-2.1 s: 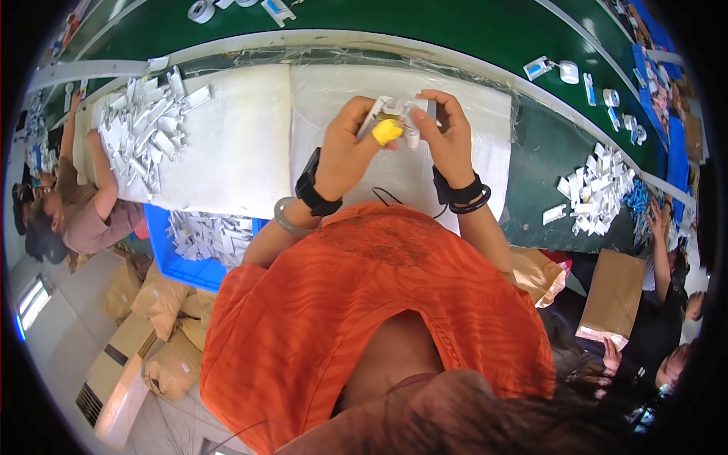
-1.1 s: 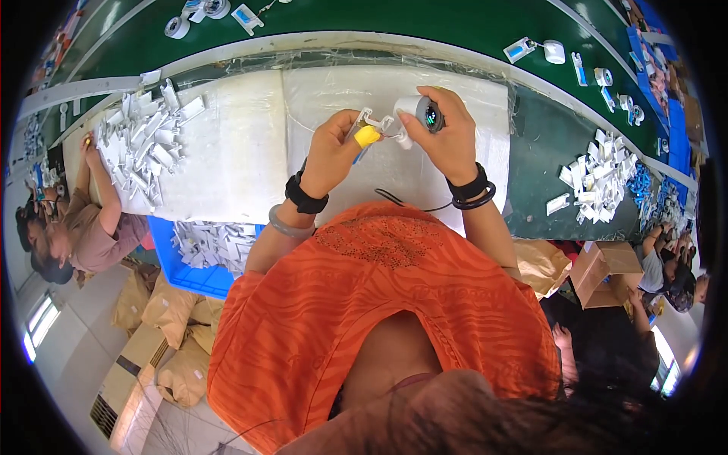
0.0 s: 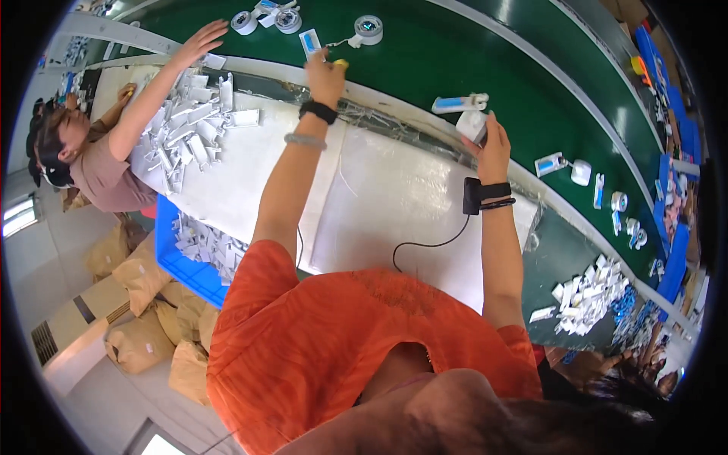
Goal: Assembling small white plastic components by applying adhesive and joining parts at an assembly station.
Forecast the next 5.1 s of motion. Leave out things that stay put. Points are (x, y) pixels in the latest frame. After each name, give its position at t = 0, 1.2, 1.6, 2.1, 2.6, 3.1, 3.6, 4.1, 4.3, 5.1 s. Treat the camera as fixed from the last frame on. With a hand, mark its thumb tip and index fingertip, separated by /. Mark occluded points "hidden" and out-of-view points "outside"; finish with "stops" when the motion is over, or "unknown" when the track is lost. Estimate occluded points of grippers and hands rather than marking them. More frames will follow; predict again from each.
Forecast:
white mini fan assembly with blue battery: (341, 39) (425, 256) (441, 291) (461, 287) (466, 285) (468, 288) (465, 288) (465, 283) (467, 280) (466, 256)
left hand: (335, 68)/(324, 52) (401, 215)/(412, 200) (411, 237)/(422, 232) (436, 230)/(452, 221) (439, 245)/(457, 226) (440, 255)/(461, 232) (447, 257)/(460, 234) (443, 250)/(453, 236) (444, 246)/(457, 235) (429, 231)/(430, 220)
right hand: (483, 119)/(477, 116) (416, 238)/(411, 234) (431, 272)/(421, 265) (460, 246)/(464, 243) (457, 252)/(461, 252) (456, 253)/(461, 254) (457, 250)/(460, 252) (456, 252)/(459, 254) (460, 253)/(464, 249) (453, 235)/(484, 212)

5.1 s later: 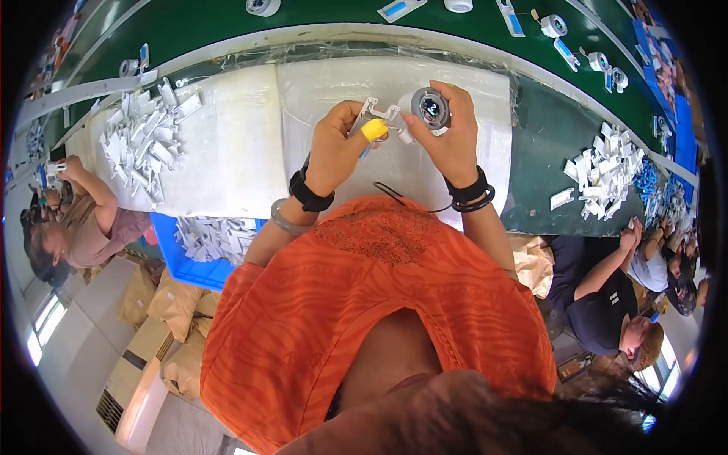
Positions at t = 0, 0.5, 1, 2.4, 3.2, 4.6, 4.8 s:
white mini fan assembly with blue battery: (404, 118) (404, 118) (399, 113) (188, 3) stops
white mini fan assembly with blue battery: (427, 5) (427, 5) (427, 5) (345, 4) (381, 101) (392, 113) (392, 113)
left hand: (377, 124)/(377, 114) (376, 126)/(378, 115) (369, 125)/(370, 115) (352, 26)/outside (387, 107)/(398, 88) (400, 130)/(410, 109) (402, 130)/(405, 112)
right hand: (408, 121)/(432, 85) (409, 119)/(433, 85) (406, 112)/(425, 76) (373, 21)/(372, 16) (420, 101)/(419, 91) (416, 122)/(417, 114) (416, 122)/(417, 114)

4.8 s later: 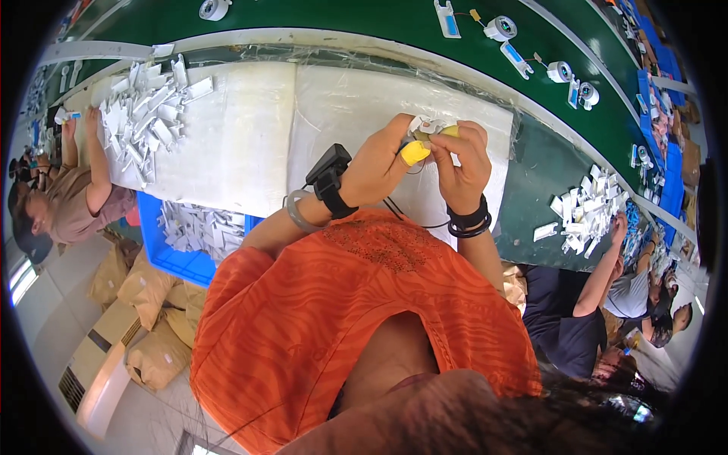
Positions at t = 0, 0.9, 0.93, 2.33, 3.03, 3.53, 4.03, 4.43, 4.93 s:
white mini fan assembly with blue battery: (423, 134) (427, 130) (430, 129) (420, 124) (353, 53) outside stops
white mini fan assembly with blue battery: (475, 24) (475, 24) (475, 24) (475, 24) (475, 24) outside (396, 67) (401, 134) (405, 139)
left hand: (418, 150)/(422, 134) (412, 139)/(424, 127) (414, 141)/(424, 129) (390, 131)/(392, 122) (338, 40)/(342, 39) (342, 19)/outside (372, 67)/(382, 66) (395, 132)/(405, 147) (390, 127)/(400, 119)
right hand: (430, 145)/(434, 137) (443, 133)/(451, 116) (448, 129)/(457, 109) (419, 126)/(442, 100) (414, 50)/(424, 34) (402, 4)/(408, 2) (406, 101)/(408, 99) (415, 159)/(407, 145) (422, 144)/(432, 139)

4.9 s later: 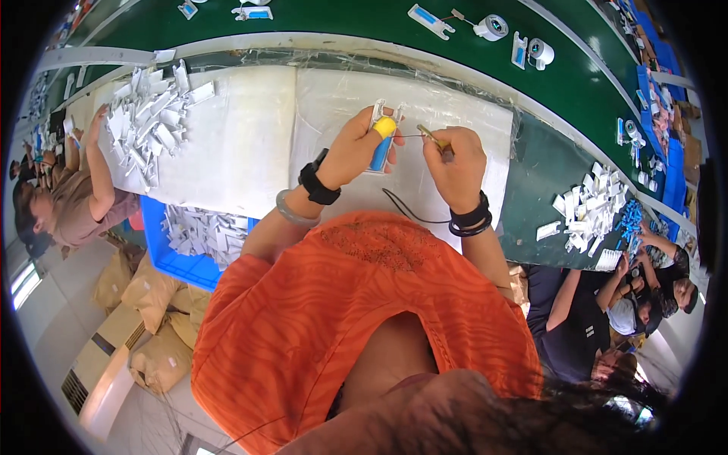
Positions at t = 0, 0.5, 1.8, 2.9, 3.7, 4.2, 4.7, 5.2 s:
white mini fan assembly with blue battery: (404, 139) (409, 137) (410, 133) (418, 135) (426, 134) (427, 127) (429, 105) (500, 48)
white mini fan assembly with blue battery: (462, 23) (462, 23) (462, 23) (462, 23) (462, 23) (462, 23) (462, 23) outside
left hand: (390, 128)/(400, 120) (401, 147)/(413, 123) (410, 148)/(424, 126) (389, 142)/(393, 140) (394, 152)/(397, 152) (394, 147)/(396, 147) (394, 134)/(397, 135) (324, 19)/(325, 3)
right hand: (422, 144)/(432, 140) (420, 150)/(422, 142) (422, 154)/(423, 144) (424, 141)/(450, 112) (425, 138)/(457, 109) (423, 136)/(453, 107) (424, 120)/(451, 94) (507, 63)/(516, 66)

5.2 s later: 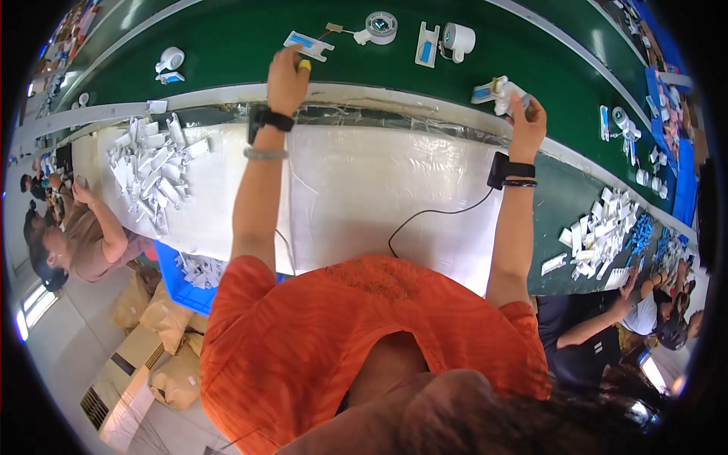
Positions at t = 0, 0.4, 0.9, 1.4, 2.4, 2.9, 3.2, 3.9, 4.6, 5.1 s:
white mini fan assembly with blue battery: (504, 96) (477, 86) stops
white mini fan assembly with blue battery: (344, 34) (341, 35) (385, 209) (391, 263) (401, 245) (406, 246) (407, 245) (408, 243) (417, 236) (405, 227)
left hand: (312, 63)/(311, 45) (309, 61)/(308, 47) (358, 195)/(384, 177) (378, 211)/(390, 182) (392, 228)/(410, 200) (398, 235)/(414, 207) (397, 233)/(415, 207) (405, 234)/(414, 207) (410, 234)/(416, 218) (385, 209)/(384, 201)
right hand: (512, 98)/(522, 98) (476, 114)/(493, 99) (395, 191)/(389, 162) (403, 239)/(403, 231) (418, 226)/(420, 224) (419, 227)/(422, 226) (418, 226)/(422, 225) (422, 225)/(424, 223) (434, 205)/(441, 187) (417, 205)/(439, 178)

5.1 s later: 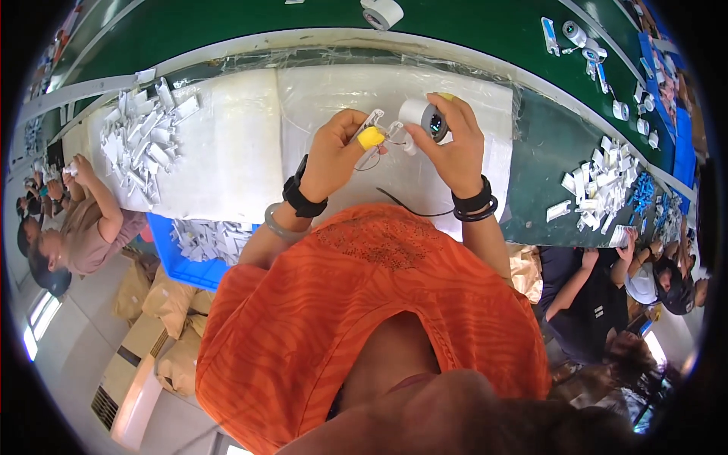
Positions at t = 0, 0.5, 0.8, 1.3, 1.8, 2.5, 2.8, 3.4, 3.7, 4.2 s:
white mini fan assembly with blue battery: (398, 129) (400, 134) (399, 129) (397, 123) (381, 95) outside stops
white mini fan assembly with blue battery: outside outside outside outside outside outside outside (270, 17) (304, 93) (361, 124)
left hand: (377, 133)/(376, 127) (379, 135)/(385, 138) (378, 135)/(384, 139) (378, 132)/(383, 136) (362, 102)/(371, 103) (260, 1)/outside (246, 15)/(232, 16) (316, 59)/(331, 57) (348, 107)/(355, 93) (379, 110)/(393, 98)
right hand: (411, 128)/(432, 100) (411, 129)/(432, 100) (410, 127)/(431, 97) (409, 121)/(430, 93) (401, 94)/(419, 68) (426, 43)/(435, 30) (412, 75)/(411, 66) (367, 88)/(364, 70) (384, 130)/(379, 116) (414, 122)/(419, 109)

